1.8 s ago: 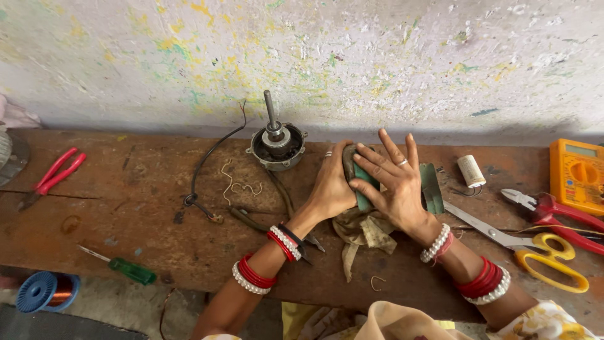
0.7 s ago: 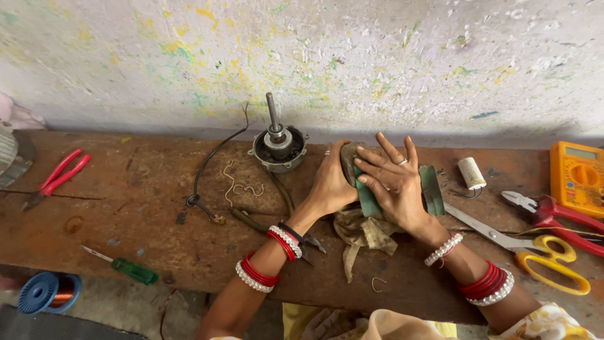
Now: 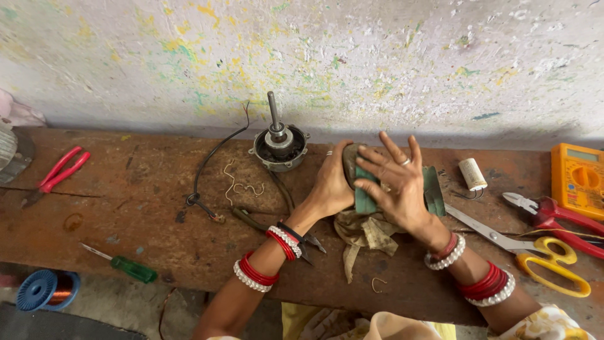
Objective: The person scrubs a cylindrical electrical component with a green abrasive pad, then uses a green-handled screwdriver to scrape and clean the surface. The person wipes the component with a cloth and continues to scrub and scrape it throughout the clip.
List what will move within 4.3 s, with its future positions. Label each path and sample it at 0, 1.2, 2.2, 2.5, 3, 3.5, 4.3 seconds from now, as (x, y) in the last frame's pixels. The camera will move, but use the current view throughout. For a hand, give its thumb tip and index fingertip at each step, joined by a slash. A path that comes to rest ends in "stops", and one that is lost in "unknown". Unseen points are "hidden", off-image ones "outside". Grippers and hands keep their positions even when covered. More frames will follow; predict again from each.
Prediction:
grey cylindrical metal motor cover: (352, 163) (352, 165) (363, 168) (363, 168) (364, 169) (361, 167) (358, 164)
dark green abrasive sheet: (365, 191) (367, 213) (399, 163) (403, 161) (436, 183) (436, 183) hidden
narrow green sandpaper strip: hidden hidden hidden hidden hidden (397, 147) (372, 166)
right hand: (356, 182)/(359, 163) (356, 193)/(359, 158) (390, 179)/(396, 154) (392, 179)/(397, 145) (384, 183)/(375, 157) (410, 147)/(393, 142) (392, 161)/(384, 161)

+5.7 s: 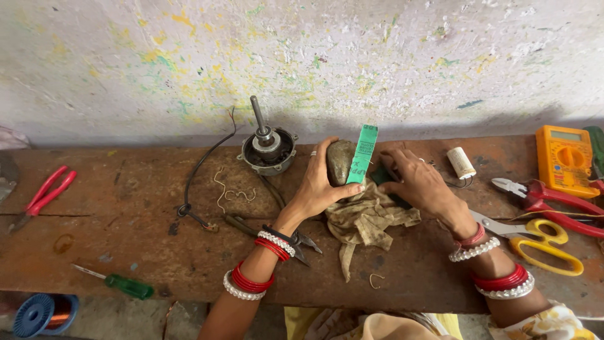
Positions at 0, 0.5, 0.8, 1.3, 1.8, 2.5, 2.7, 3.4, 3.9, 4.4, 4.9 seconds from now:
grey cylindrical metal motor cover: (341, 162) (341, 161) (340, 161) (340, 162) (343, 171) (337, 171) (341, 176) (347, 176) (353, 181) (355, 180) (353, 165)
dark green abrasive sheet: (382, 176) (392, 164) (533, 122) (559, 160) stops
narrow green sandpaper strip: (362, 155) (363, 153) (363, 152) (357, 155) (355, 179) (345, 182) (345, 178) (352, 174) (358, 177) (350, 162) (369, 148)
left hand: (360, 189)/(335, 138) (361, 188)/(335, 136) (360, 186)/(334, 136) (359, 188)/(335, 138) (358, 199)/(336, 141) (359, 204)/(339, 143) (360, 205)/(338, 144) (364, 205)/(336, 143) (360, 197)/(340, 149) (369, 207)/(338, 133) (369, 181)/(349, 154)
right hand: (380, 191)/(385, 153) (411, 167)/(402, 148) (526, 132)/(551, 120) (359, 182)/(367, 149) (350, 166)/(344, 148) (343, 187)/(338, 158) (342, 176)/(340, 150) (353, 155)/(350, 143) (362, 161)/(352, 150) (363, 170)/(355, 153) (392, 157)/(379, 143)

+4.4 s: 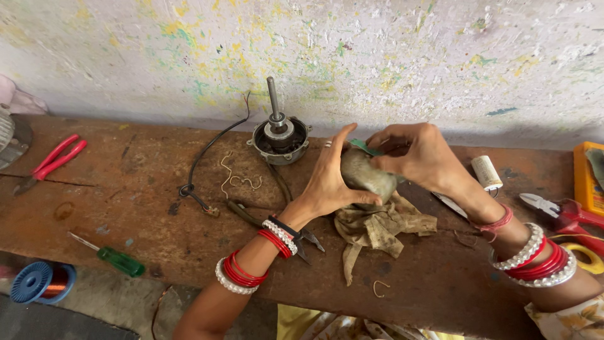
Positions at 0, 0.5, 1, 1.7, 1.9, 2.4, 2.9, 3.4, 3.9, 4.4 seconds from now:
grey cylindrical metal motor cover: (367, 175) (367, 158) (361, 151) (359, 151) (356, 151) (357, 154) (347, 161) (367, 166) (358, 172) (359, 156)
narrow green sandpaper strip: (364, 147) (387, 137) (360, 149) (400, 165) (412, 170) (445, 184) stops
dirty beige cloth rag: (379, 223) (379, 223) (379, 223) (379, 223) (379, 223) (413, 172) (343, 152) (379, 152) (357, 151) (395, 165)
left hand: (379, 205)/(354, 123) (382, 176)/(364, 146) (374, 175)/(366, 135) (371, 171)/(361, 145) (370, 168)/(361, 144) (369, 172)/(361, 145) (369, 172)/(363, 163) (376, 185)/(366, 162) (372, 182)/(368, 164) (365, 178)/(360, 145)
right hand: (377, 164)/(371, 146) (410, 154)/(397, 138) (367, 161)/(362, 149) (421, 165)/(428, 163) (394, 180)/(390, 181) (440, 137)/(428, 141) (344, 140)/(341, 124) (366, 122)/(370, 135) (373, 154)/(364, 141) (394, 139)/(392, 133)

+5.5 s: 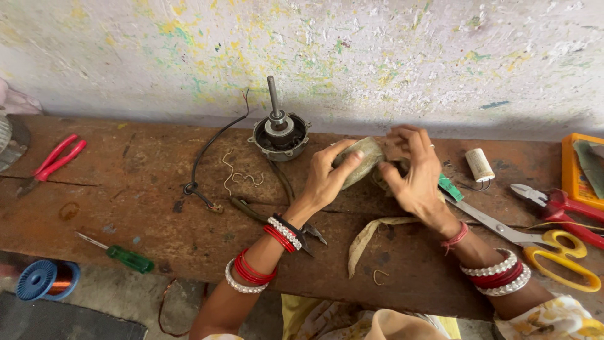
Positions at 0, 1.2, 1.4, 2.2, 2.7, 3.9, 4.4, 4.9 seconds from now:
grey cylindrical metal motor cover: (360, 160) (360, 168) (363, 167) (372, 160) (359, 148) (347, 145) (347, 136) (359, 150)
green-handled screwdriver: (119, 254) (206, 186) (323, 187) (421, 196) (454, 189) (438, 167) (441, 195) (454, 181)
left hand: (359, 155)/(358, 143) (211, 211)/(196, 188) (314, 198)/(316, 173) (379, 181)/(368, 134) (367, 170)/(358, 139) (357, 173)/(363, 146) (355, 158)/(352, 130) (371, 169)/(356, 140)
right hand: (385, 164)/(392, 137) (357, 181)/(381, 127) (361, 178)/(396, 124) (402, 156)/(396, 120) (407, 147)/(408, 145) (382, 154)/(381, 152) (390, 157)/(390, 151) (393, 157)/(395, 158)

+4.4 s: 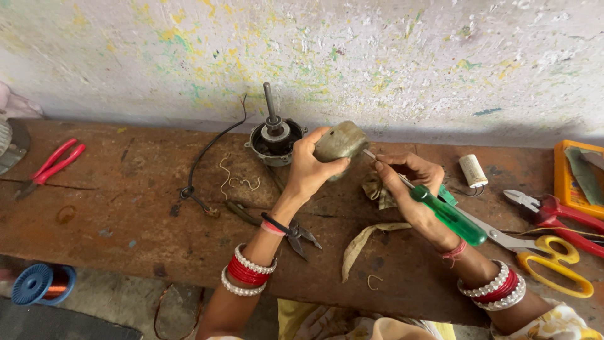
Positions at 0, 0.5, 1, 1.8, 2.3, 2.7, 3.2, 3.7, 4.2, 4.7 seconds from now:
grey cylindrical metal motor cover: (340, 143) (351, 157) (352, 163) (356, 165) (355, 167) (353, 163) (355, 167) stops
green-handled screwdriver: (430, 201) (444, 188) (420, 220) (428, 207) (428, 213) (408, 230) (418, 211) (416, 224) (414, 225) (414, 219)
left hand: (348, 165)/(344, 137) (363, 176)/(349, 147) (365, 183)/(361, 137) (367, 188)/(365, 140) (370, 187)/(365, 140) (370, 180)/(356, 136) (373, 185)/(360, 138) stops
right hand: (381, 163)/(381, 158) (385, 164)/(387, 165) (374, 177)/(379, 183) (382, 172)/(384, 175) (376, 178)/(379, 182) (367, 182)/(374, 185) stops

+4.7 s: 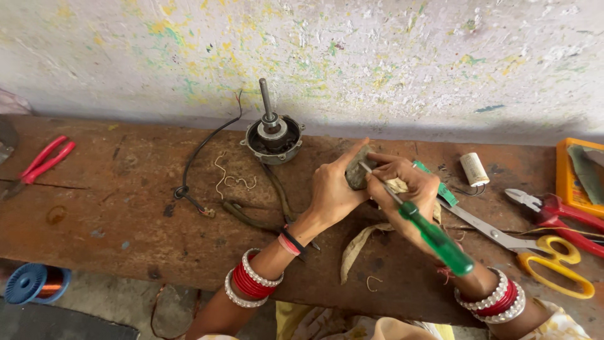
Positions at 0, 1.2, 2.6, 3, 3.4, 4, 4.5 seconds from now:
green-handled screwdriver: (417, 220) (422, 211) (426, 212) (429, 208) (427, 210) (437, 197) (431, 209)
right hand: (371, 182)/(376, 180) (372, 178)/(374, 176) (373, 178)/(374, 174) (376, 176)/(376, 172) (375, 174)/(375, 172) (381, 165)/(382, 163) (373, 176)/(375, 176)

